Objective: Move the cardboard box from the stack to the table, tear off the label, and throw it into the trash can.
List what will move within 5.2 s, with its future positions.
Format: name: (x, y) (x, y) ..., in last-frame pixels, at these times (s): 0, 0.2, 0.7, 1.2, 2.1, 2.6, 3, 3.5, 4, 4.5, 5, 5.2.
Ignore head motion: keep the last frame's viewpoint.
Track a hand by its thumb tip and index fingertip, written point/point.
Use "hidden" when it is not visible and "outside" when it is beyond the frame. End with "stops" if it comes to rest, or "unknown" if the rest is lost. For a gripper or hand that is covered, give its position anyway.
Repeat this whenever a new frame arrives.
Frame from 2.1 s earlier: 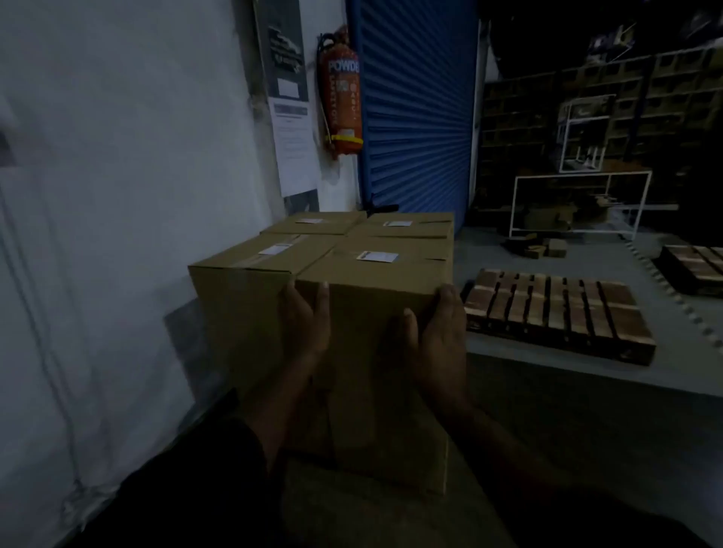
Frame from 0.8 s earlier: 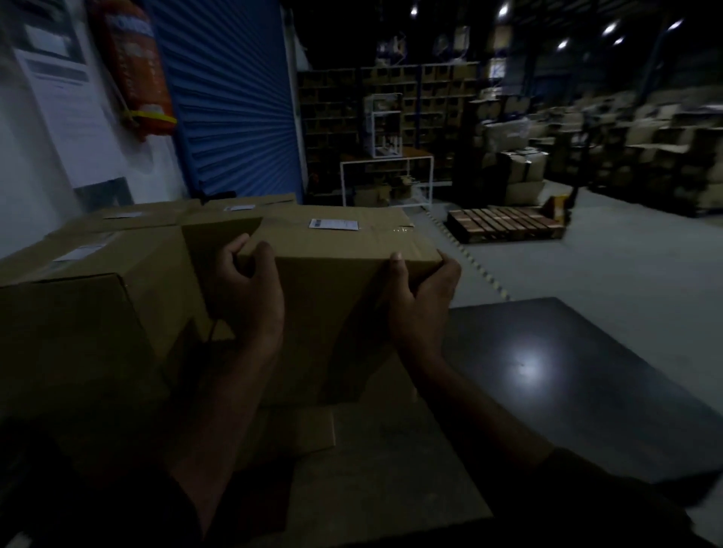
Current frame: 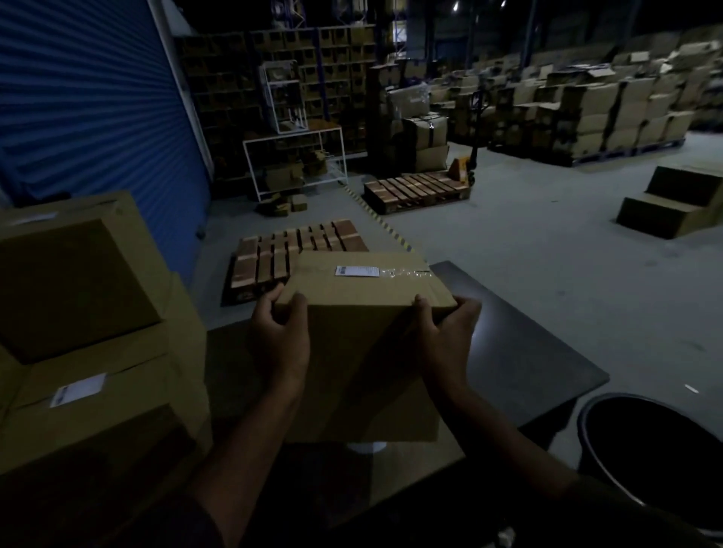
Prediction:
brown cardboard box: (361, 339) (407, 337) (419, 333) (409, 325) (411, 315) (408, 314) (408, 314) (408, 317) (408, 316) (410, 315) stops
white barcode label: (357, 271) (399, 277) (411, 295) (406, 296) stops
left hand: (295, 287)/(280, 279) (344, 295)/(326, 287) (380, 335)/(356, 321) (389, 306)/(350, 289) (406, 290)/(360, 272) (399, 297)/(360, 273) (401, 293)/(359, 275) (392, 299)/(345, 279) (390, 298)/(348, 279) (392, 301)/(352, 280) (394, 300)/(352, 280) (397, 291)/(356, 265)
right hand: (422, 293)/(448, 293) (455, 293)/(477, 293) (461, 316)/(477, 309) (435, 297)/(445, 296) (415, 291)/(412, 288) (412, 292)/(407, 286) (409, 296)/(403, 285) (398, 296)/(391, 289) (393, 296)/(387, 291) (407, 293)/(406, 289) (411, 288)/(414, 291) (422, 296)/(424, 290)

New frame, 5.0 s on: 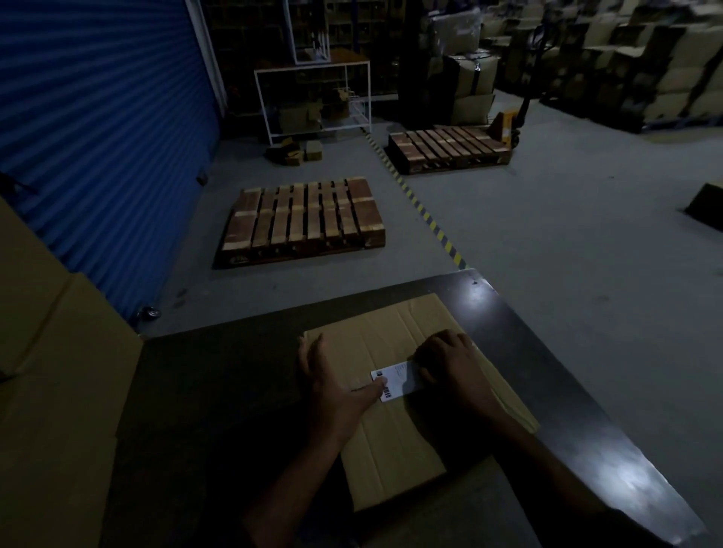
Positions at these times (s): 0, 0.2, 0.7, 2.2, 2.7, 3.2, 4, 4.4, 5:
brown cardboard box: (407, 407) (410, 405) (404, 404) (401, 409) (402, 409) (402, 409) (402, 408) (412, 414) (418, 421)
white barcode label: (395, 381) (400, 379) (396, 375) (401, 390) (401, 390) (401, 390) (403, 387) (417, 391) (423, 397)
left hand: (384, 375)/(321, 330) (389, 368)/(329, 310) (382, 359)/(328, 312) (401, 378)/(349, 326) (399, 375)/(349, 326) (399, 375)/(348, 323) (396, 372)/(342, 321) (376, 400)/(320, 352) (421, 367)/(355, 321)
right hand: (412, 361)/(418, 358) (428, 378)/(434, 363) (453, 382)/(441, 364) (413, 368)/(404, 348) (413, 368)/(404, 349) (413, 367)/(408, 360) (446, 392)/(453, 382) (446, 377)/(444, 352) (433, 373)/(423, 363)

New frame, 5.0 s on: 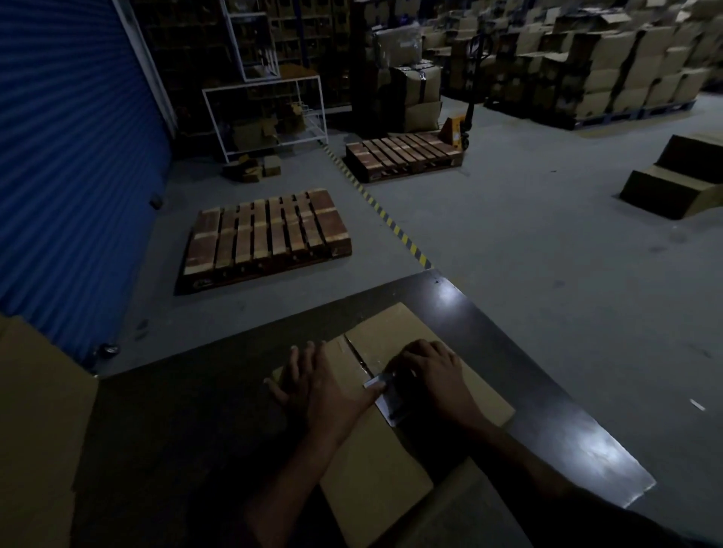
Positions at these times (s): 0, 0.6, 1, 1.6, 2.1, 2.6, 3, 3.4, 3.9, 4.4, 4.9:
left hand: (386, 370)/(319, 332) (382, 381)/(322, 336) (384, 380)/(323, 336) (382, 381)/(323, 338) (383, 382)/(325, 338) (383, 382)/(321, 338) (359, 375)/(297, 341) (372, 380)/(306, 345) (377, 380)/(310, 341) stops
right hand: (396, 374)/(388, 365) (397, 376)/(393, 370) (398, 374)/(393, 366) (400, 376)/(395, 371) (399, 378)/(394, 371) (410, 385)/(408, 373) (423, 390)/(418, 373) (392, 391)/(387, 367) (391, 395)/(387, 374) (392, 392)/(392, 381) (414, 395)/(411, 382)

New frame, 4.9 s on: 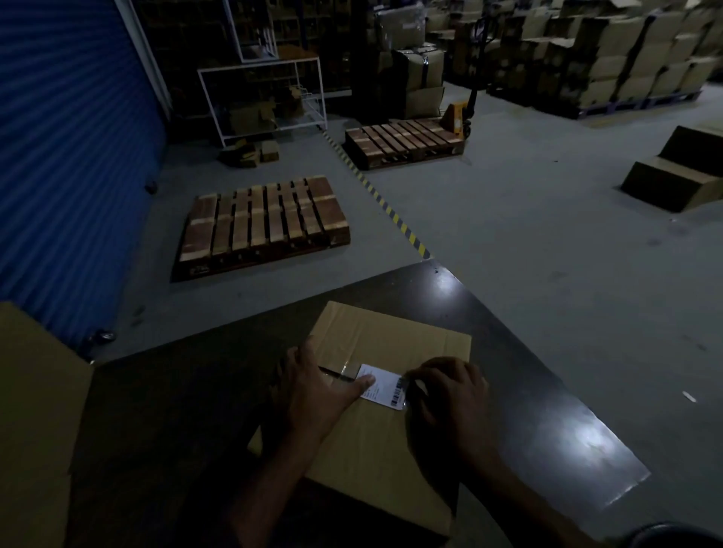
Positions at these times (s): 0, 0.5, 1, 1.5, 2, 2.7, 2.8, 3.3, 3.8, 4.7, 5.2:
left hand: (375, 370)/(311, 333) (354, 385)/(296, 349) (363, 371)/(299, 332) (364, 370)/(303, 336) (362, 372)/(304, 337) (360, 369)/(316, 342) (360, 369)/(317, 342) (361, 369)/(323, 345) (346, 358)/(323, 343) (337, 361)/(325, 347) (337, 358)/(325, 346)
right hand: (413, 386)/(410, 372) (400, 371)/(394, 346) (394, 379)/(393, 359) (390, 377)/(397, 361) (397, 375)/(401, 365) (395, 375)/(400, 364) (395, 374)/(401, 365) (387, 369)/(390, 348) (385, 363)/(393, 344) (391, 344)/(390, 348) (384, 347)/(389, 345)

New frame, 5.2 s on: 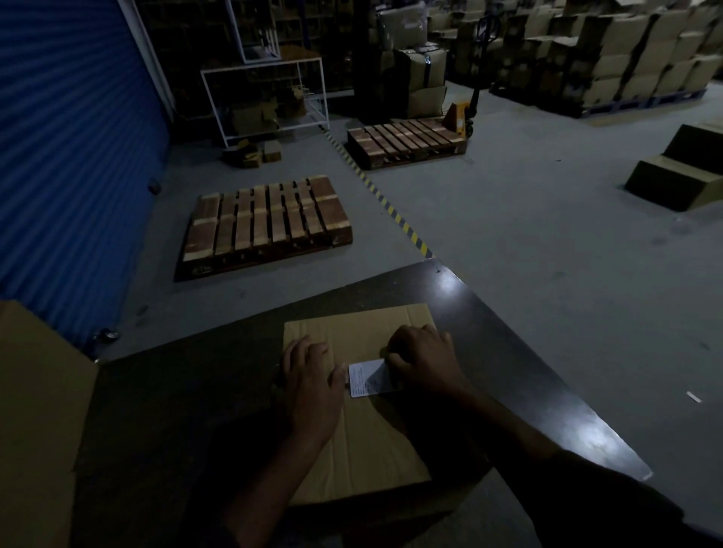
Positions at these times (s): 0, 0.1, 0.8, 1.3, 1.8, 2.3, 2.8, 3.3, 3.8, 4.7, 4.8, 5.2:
white barcode label: (374, 377) (374, 377) (375, 376) (376, 376) (377, 380) (401, 348) (417, 344) (501, 407) outside hidden hidden hidden
left hand: (339, 357)/(327, 345) (339, 358)/(326, 346) (335, 354)/(327, 347) (320, 358)/(324, 344) (322, 361)/(324, 346) (357, 363)/(333, 335) (414, 421)/(384, 359) (449, 466)/(449, 451) outside outside outside/(687, 532) (559, 448)/(549, 420)
right hand: (385, 346)/(390, 345) (385, 347)/(390, 345) (383, 353)/(393, 349) (390, 364)/(391, 356) (389, 365)/(392, 364) (421, 341)/(416, 348) (437, 341)/(436, 349) (522, 409)/(515, 415) outside outside outside (540, 437)/(538, 435)

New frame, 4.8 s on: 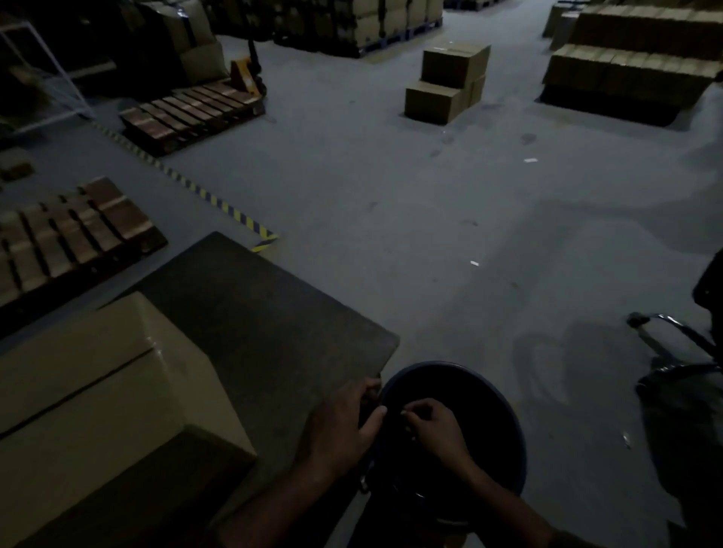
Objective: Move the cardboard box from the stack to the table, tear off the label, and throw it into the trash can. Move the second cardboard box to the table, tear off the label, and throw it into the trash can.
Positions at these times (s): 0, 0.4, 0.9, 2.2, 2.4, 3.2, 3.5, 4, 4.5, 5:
brown cardboard box: (113, 424) (113, 424) (119, 408) (110, 372) (111, 365) (168, 229) (167, 226) (154, 221) hidden hidden
left hand: (385, 400)/(380, 378) (204, 380)/(203, 359) (23, 440)/(47, 414) (43, 401)/outside (83, 403)/(26, 430) (132, 240)/(89, 237) (136, 238)/(87, 236) (41, 291)/outside outside unknown
right hand: (401, 412)/(402, 410) (225, 373)/(222, 373) (29, 442)/(34, 397) (149, 312)/(185, 277) (155, 295)/(189, 282) (199, 213)/(222, 193) (199, 207)/(223, 189) (59, 290)/(66, 270) outside unknown

